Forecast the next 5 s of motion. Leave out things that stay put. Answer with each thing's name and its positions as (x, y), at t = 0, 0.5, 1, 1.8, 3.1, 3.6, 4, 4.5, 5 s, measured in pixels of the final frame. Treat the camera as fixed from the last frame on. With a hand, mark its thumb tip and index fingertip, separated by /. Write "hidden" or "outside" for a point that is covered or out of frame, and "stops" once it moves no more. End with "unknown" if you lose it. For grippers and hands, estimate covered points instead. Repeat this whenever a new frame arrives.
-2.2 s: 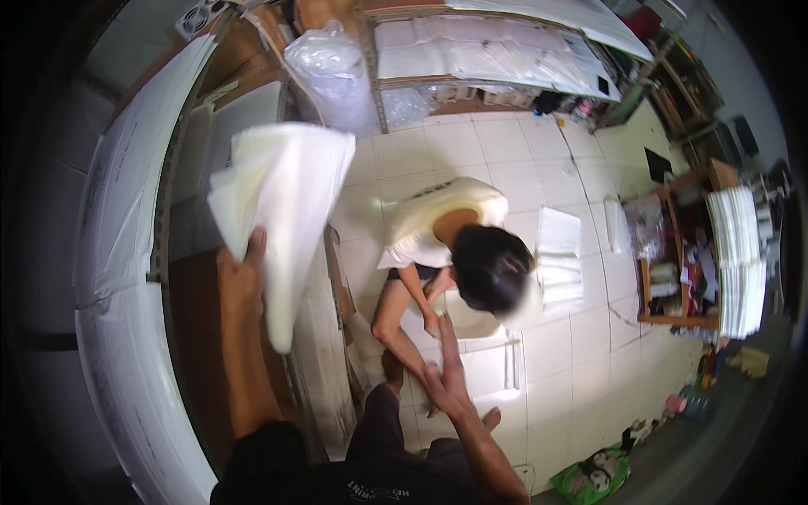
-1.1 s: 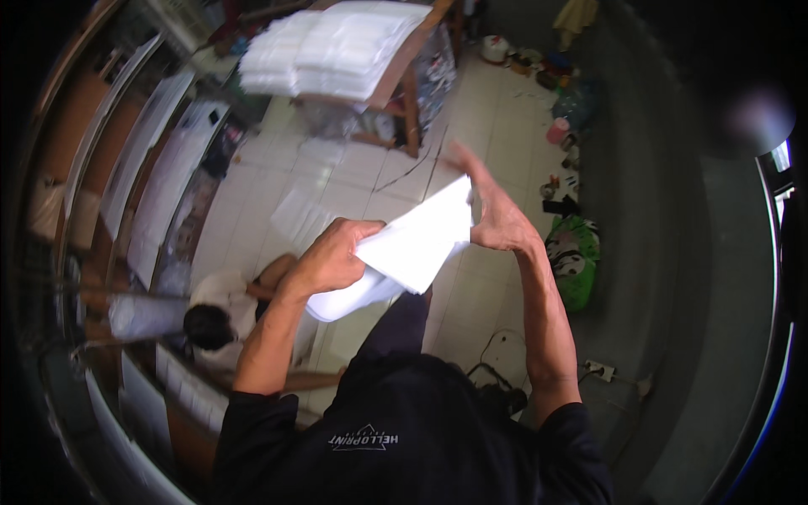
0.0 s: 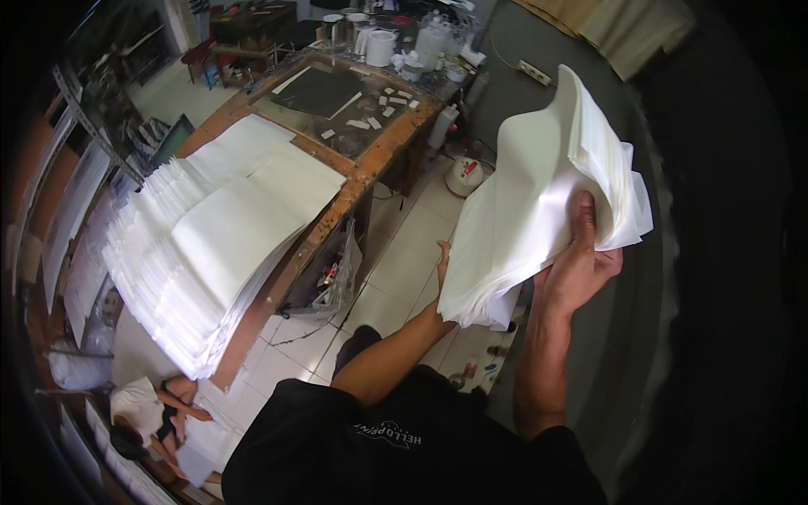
stack of white fabric bags: (537, 202) (421, 85) (356, 123) (343, 82) (347, 80) (337, 30) (346, 40) (336, 32) (324, 27)
left hand: (438, 240)/(495, 238) (353, 116)/(379, 118) (328, 143)/(299, 147) (340, 112)/(293, 128) (359, 148)/(342, 150) (317, 52)/(286, 61) (313, 84)/(290, 94) (390, 74)/(360, 65) (377, 61)/(337, 61)
right hand: (584, 198)/(592, 186) (447, 43)/(451, 43) (394, 109)/(395, 111) (380, 69)/(374, 71) (354, 37)/(347, 33) (333, 8)/(322, 1) outside outside outside

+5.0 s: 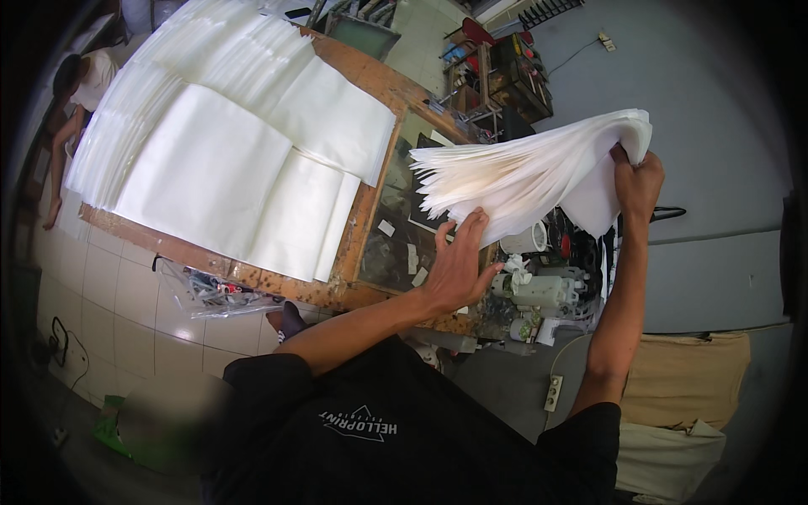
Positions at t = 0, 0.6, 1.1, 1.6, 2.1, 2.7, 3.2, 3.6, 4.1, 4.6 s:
stack of white fabric bags: (530, 177) (505, 193) (478, 202) (436, 229) (417, 237) (405, 237) (469, 193) (529, 203) (414, 241) (466, 204)
left hand: (499, 266)/(483, 214) (423, 183)/(404, 169) (385, 203)/(343, 176) (393, 202)/(377, 164) (381, 218)/(379, 189) (361, 212)/(333, 194) (396, 183)/(397, 184) (431, 181)/(451, 182) (382, 216)/(370, 187) (416, 212)/(388, 158)
right hand: (615, 144)/(622, 148) (592, 179)/(595, 175) (541, 198)/(545, 193) (470, 240)/(467, 234) (446, 247)/(447, 241) (446, 244)/(451, 237) (539, 167)/(534, 140) (597, 162)/(595, 126) (457, 251)/(467, 239) (499, 246)/(500, 239)

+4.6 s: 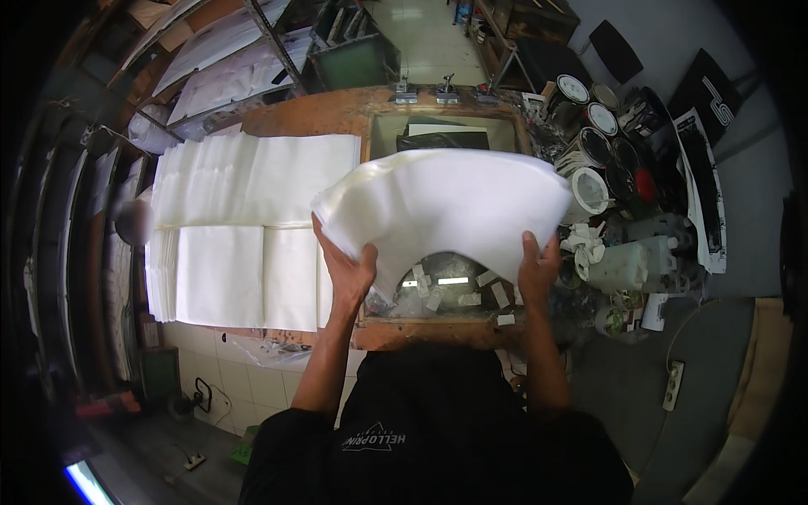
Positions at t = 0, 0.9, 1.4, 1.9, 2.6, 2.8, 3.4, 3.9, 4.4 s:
stack of white fabric bags: (442, 205) (439, 222) (416, 250) (414, 228) (412, 235) (414, 230) (425, 225) (416, 224) (430, 209)
left hand: (373, 244)/(320, 207) (371, 228)/(366, 213) (397, 234)/(388, 219) (425, 260)/(374, 217) (435, 256)/(369, 208) (436, 256)/(368, 215) (430, 258)/(368, 211) (429, 257)/(369, 213) (405, 225)/(377, 190)
right hand: (523, 234)/(529, 221) (511, 231)/(514, 221) (439, 249)/(458, 227) (424, 286)/(438, 196) (398, 254)/(399, 178) (395, 256)/(395, 177) (400, 249)/(405, 169) (402, 248)/(419, 155) (446, 245)/(466, 227)

